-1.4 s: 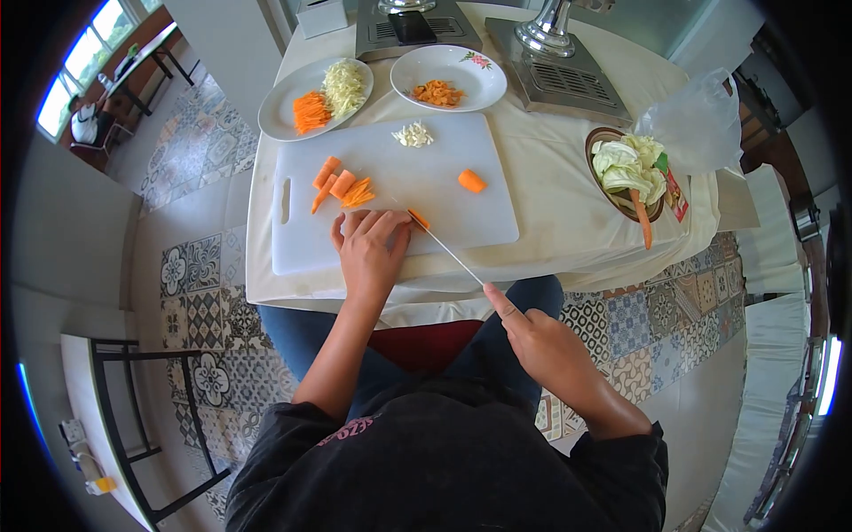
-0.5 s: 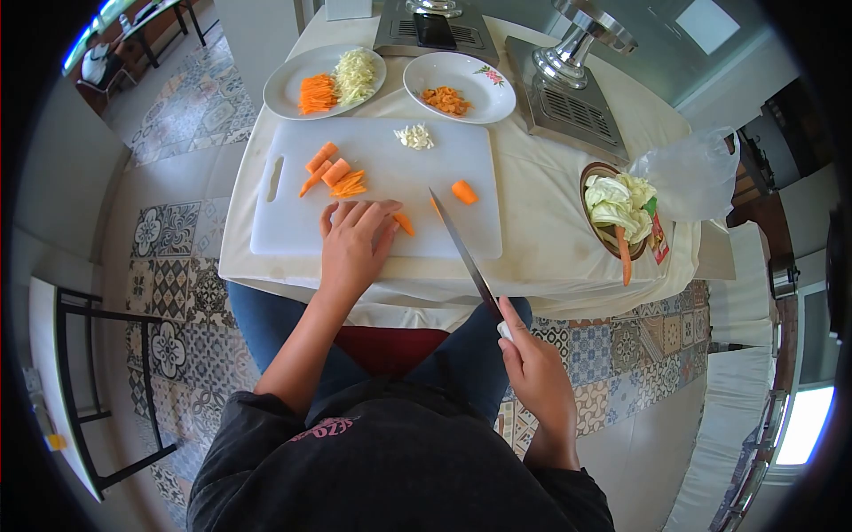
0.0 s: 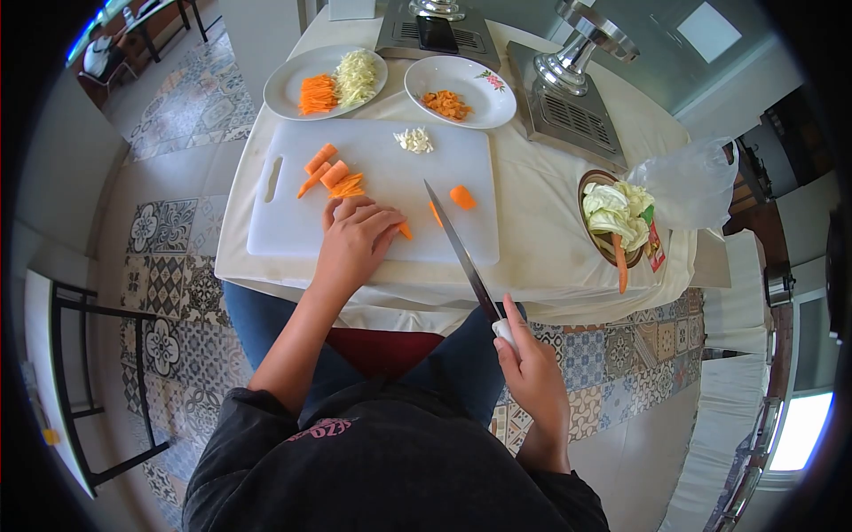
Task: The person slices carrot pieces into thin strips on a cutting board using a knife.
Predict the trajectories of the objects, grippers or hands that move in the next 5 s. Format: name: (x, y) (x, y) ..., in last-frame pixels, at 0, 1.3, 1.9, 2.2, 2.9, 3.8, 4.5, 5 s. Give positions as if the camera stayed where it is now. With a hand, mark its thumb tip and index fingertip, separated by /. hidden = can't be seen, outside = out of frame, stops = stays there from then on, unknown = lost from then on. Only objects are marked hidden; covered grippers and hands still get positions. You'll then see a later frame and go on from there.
kitchen knife with white handle: (471, 271) (450, 281) (438, 269) (433, 267) (435, 263) (430, 259) stops
right hand: (499, 343)/(508, 295) (481, 352)/(487, 304) (461, 338)/(465, 288) (463, 335)/(457, 289) (464, 330)/(462, 282) (461, 327)/(459, 279) (458, 328)/(455, 279) (456, 331)/(452, 281)

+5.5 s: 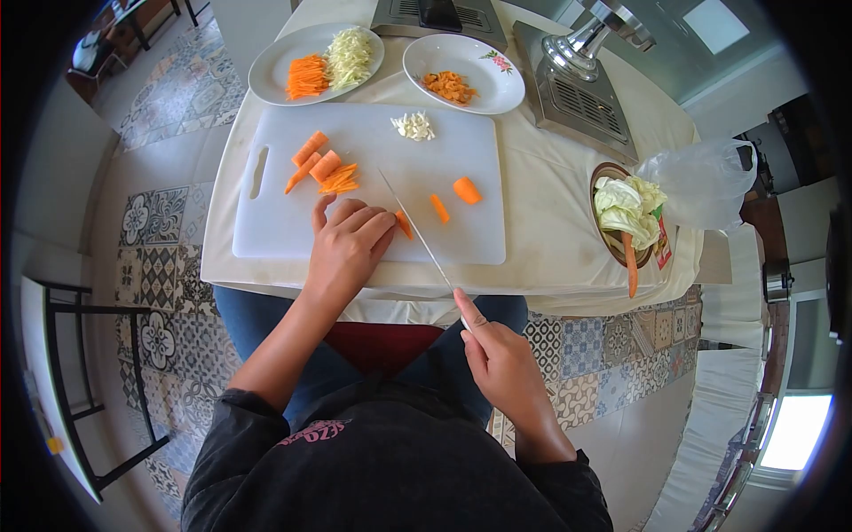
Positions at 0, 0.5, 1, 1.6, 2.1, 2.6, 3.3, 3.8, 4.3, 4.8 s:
kitchen knife with white handle: (434, 259) (433, 260) (429, 260) (432, 260) (427, 252) (465, 266) (465, 270) (446, 266) (445, 265) (434, 255)
small carrot chunk: (402, 225) (404, 224) (402, 224) (401, 226) (399, 223) (400, 220) (391, 207) (405, 232) stops
thin carrot slice: hidden hidden hidden (408, 227) (411, 220) (439, 209) stops
left hand: (391, 226)/(389, 222) (395, 226)/(392, 219) (391, 227)/(391, 221) (389, 228)/(391, 222) (389, 228)/(392, 221) (392, 227)/(393, 220) (388, 204)/(380, 205) (406, 235)/(398, 234) (406, 237)/(406, 230) (401, 239)/(403, 235)
right hand: (464, 336)/(459, 288) (463, 336)/(461, 285) (463, 337)/(459, 287) (466, 350)/(459, 289) (459, 329)/(452, 273) (491, 340)/(490, 289) (489, 345)/(493, 294) (471, 343)/(475, 290) (465, 337)/(466, 286) (456, 340)/(459, 288)

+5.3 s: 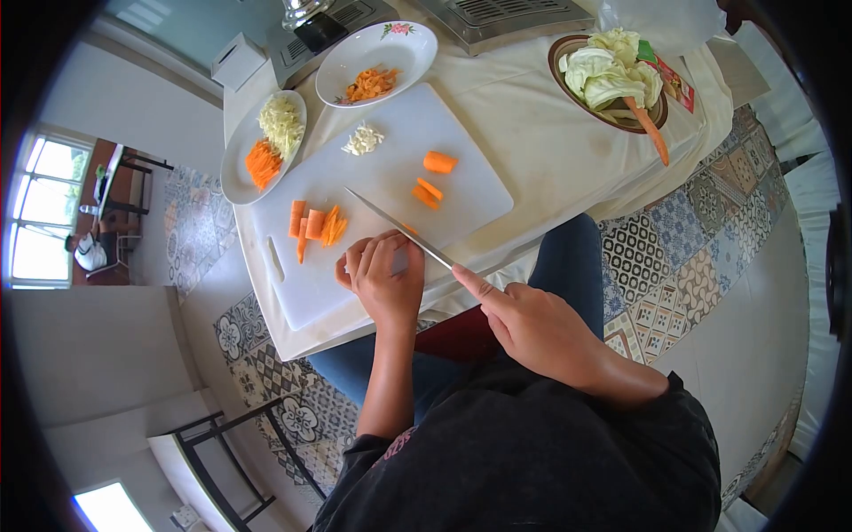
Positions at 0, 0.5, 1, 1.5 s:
right hand: (491, 317)/(462, 265) (491, 313)/(462, 260) (484, 299)/(455, 256) (483, 306)/(454, 257)

